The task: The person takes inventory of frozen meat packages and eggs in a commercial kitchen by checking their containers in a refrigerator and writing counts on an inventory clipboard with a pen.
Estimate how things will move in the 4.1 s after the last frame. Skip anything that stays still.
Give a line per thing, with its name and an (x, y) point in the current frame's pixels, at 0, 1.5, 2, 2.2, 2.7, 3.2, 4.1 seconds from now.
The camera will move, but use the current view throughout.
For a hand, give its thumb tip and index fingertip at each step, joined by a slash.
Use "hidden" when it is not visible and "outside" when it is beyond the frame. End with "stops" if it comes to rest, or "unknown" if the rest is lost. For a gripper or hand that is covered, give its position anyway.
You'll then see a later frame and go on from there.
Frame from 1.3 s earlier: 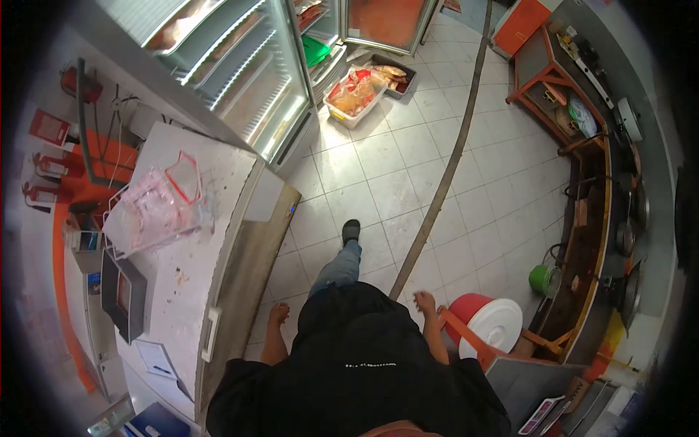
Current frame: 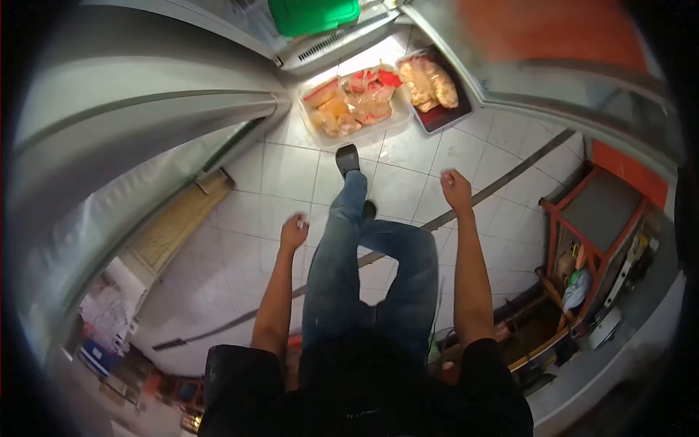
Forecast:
narrow meat bag with red stripe: (321, 91) (321, 91) (321, 91) (329, 91) (332, 104) stops
meat bag with round red logo: (358, 81) (358, 81) (358, 81) (358, 81) (360, 86) (366, 98) (371, 103)
left hand: (306, 222)/(302, 213) (347, 126)/(347, 126) (333, 107)/(328, 100) (328, 92)/(323, 88) (335, 109)/(333, 115) (329, 104)/(327, 111) (339, 100)/(320, 90)
right hand: (442, 175)/(444, 171) (384, 116)/(379, 110) (341, 118)/(337, 109) (345, 121)/(340, 111) (357, 92)/(366, 89) (376, 105)/(380, 105) (385, 128)/(387, 126)

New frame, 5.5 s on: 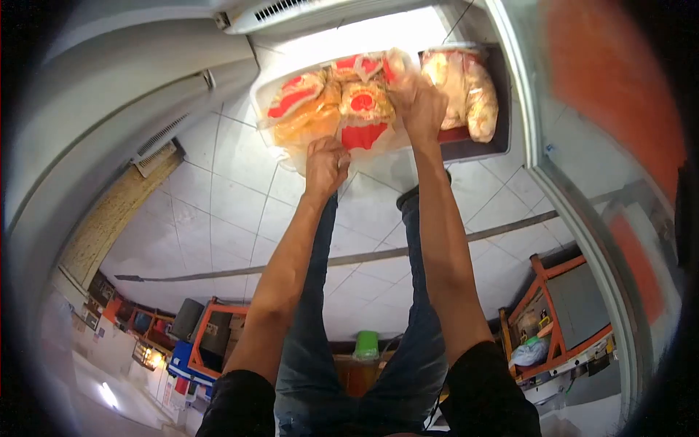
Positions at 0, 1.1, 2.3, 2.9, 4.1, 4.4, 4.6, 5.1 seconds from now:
left hand: (347, 159)/(347, 156) (233, 275)/(231, 270) (250, 319)/(248, 298) (229, 307)/(229, 300) (275, 381)/(277, 375) (212, 373)/(212, 367) (202, 369)/(204, 365) (172, 348)/(174, 345)

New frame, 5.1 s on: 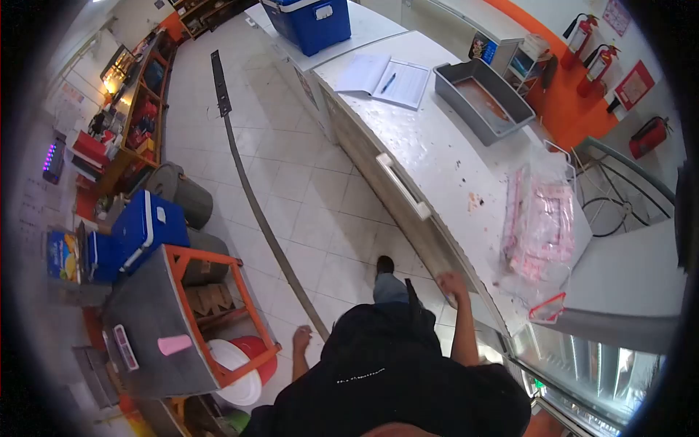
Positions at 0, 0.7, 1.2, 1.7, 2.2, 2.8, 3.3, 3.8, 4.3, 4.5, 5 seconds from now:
blue ballpoint pen: (389, 83) (384, 77) (388, 61) (381, 51) (377, 58) (361, 63) (360, 66) (361, 68) stops
left hand: (309, 327)/(310, 326) (263, 220)/(265, 222) (305, 65)/(305, 61) (347, 54)/(349, 44) (351, 56)/(351, 44) stops
right hand: (441, 275)/(440, 281) (382, 82)/(388, 86) (384, 59)/(384, 59) (379, 49)/(381, 47) (374, 55)/(377, 54) (356, 60)/(357, 59) stops

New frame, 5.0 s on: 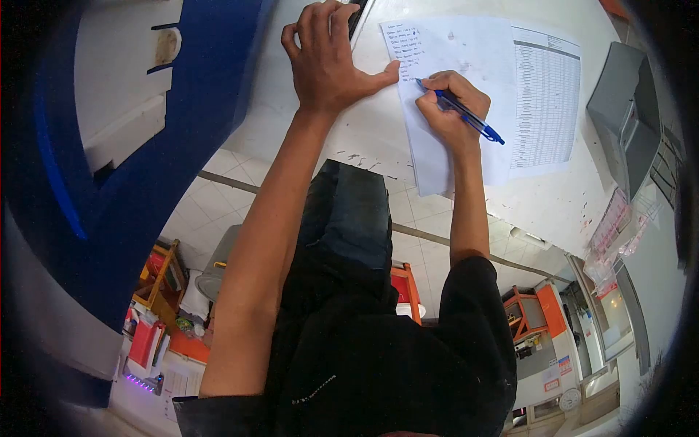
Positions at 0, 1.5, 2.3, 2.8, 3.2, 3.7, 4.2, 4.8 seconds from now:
blue ballpoint pen: (461, 111) (532, 131) (532, 131) (532, 131) hidden hidden hidden hidden
left hand: (401, 66)/(368, 7) (341, 150)/(332, 129) (523, 223)/(524, 213) (567, 296)/(568, 292) (558, 270)/(556, 266) (588, 271)/(588, 266) (569, 286)/(568, 283) (570, 297)/(569, 292)
right hand: (431, 92)/(433, 87) (401, 295)/(396, 295) (483, 312)/(480, 309) (475, 313)/(471, 311) (535, 310)/(533, 308) (568, 295)/(567, 293) (580, 284)/(578, 283) (586, 278)/(584, 277)

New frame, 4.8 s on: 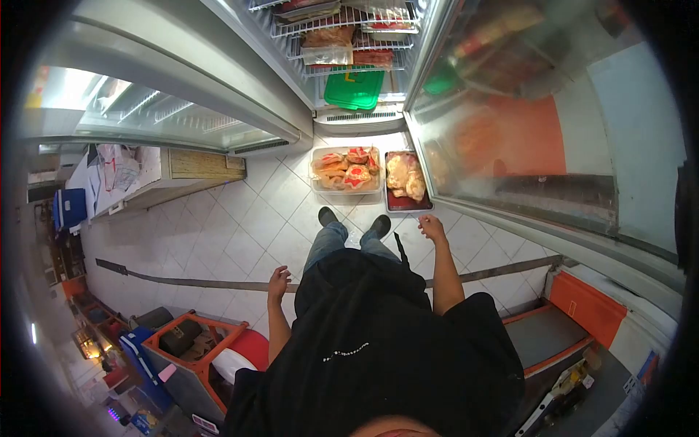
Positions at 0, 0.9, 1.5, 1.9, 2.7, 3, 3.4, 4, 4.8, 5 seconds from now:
left hand: (287, 273)/(287, 267) (279, 273)/(280, 268) (278, 282)/(278, 277) (270, 280)/(269, 277) (227, 294)/(227, 292) (242, 325)/(243, 323) (375, 377)/(375, 375) (458, 338)/(459, 337) (498, 347)/(496, 343) (499, 371)/(499, 365)
right hand: (420, 218)/(420, 221) (427, 241)/(426, 243) (430, 245)/(429, 250) (416, 235)/(417, 239) (330, 222)/(329, 223) (272, 225)/(275, 226) (252, 255)/(255, 252) (365, 390)/(363, 386) outside (559, 432)/(559, 434)

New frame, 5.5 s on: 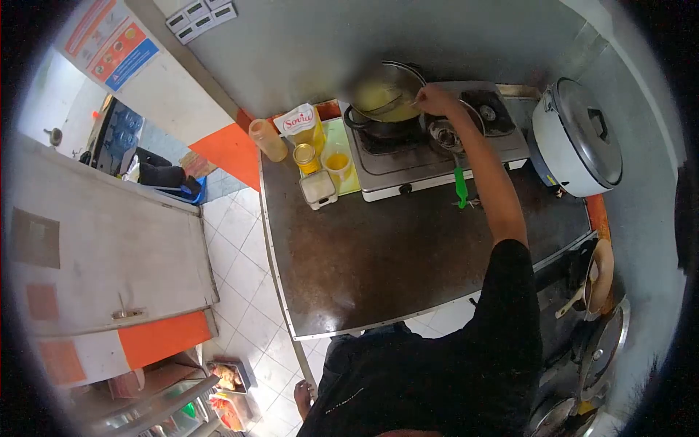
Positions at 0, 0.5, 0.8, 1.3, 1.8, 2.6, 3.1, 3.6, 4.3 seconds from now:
wire mesh skimmer: (381, 103) (369, 95) (376, 95) (464, 105) (452, 133) (452, 133) (452, 133) hidden hidden
black stove knob: (405, 189) (405, 189) (405, 189) (405, 189) (405, 189) (403, 190) (388, 214) (363, 290) hidden
left hand: (305, 380)/(305, 379) (299, 371)/(296, 364) (313, 381)/(312, 375) (302, 368)/(303, 365) (295, 368)/(294, 362) (326, 391)/(324, 386) (331, 404)/(329, 399) (338, 429)/(337, 426) outside
right hand: (411, 105)/(423, 105) (397, 76)/(387, 81) (400, 85)/(392, 92) (488, 147)/(480, 138) (493, 174)/(488, 169) (403, 196)/(406, 196) (393, 216)/(402, 212) (338, 356)/(344, 351) (275, 368)/(277, 364)

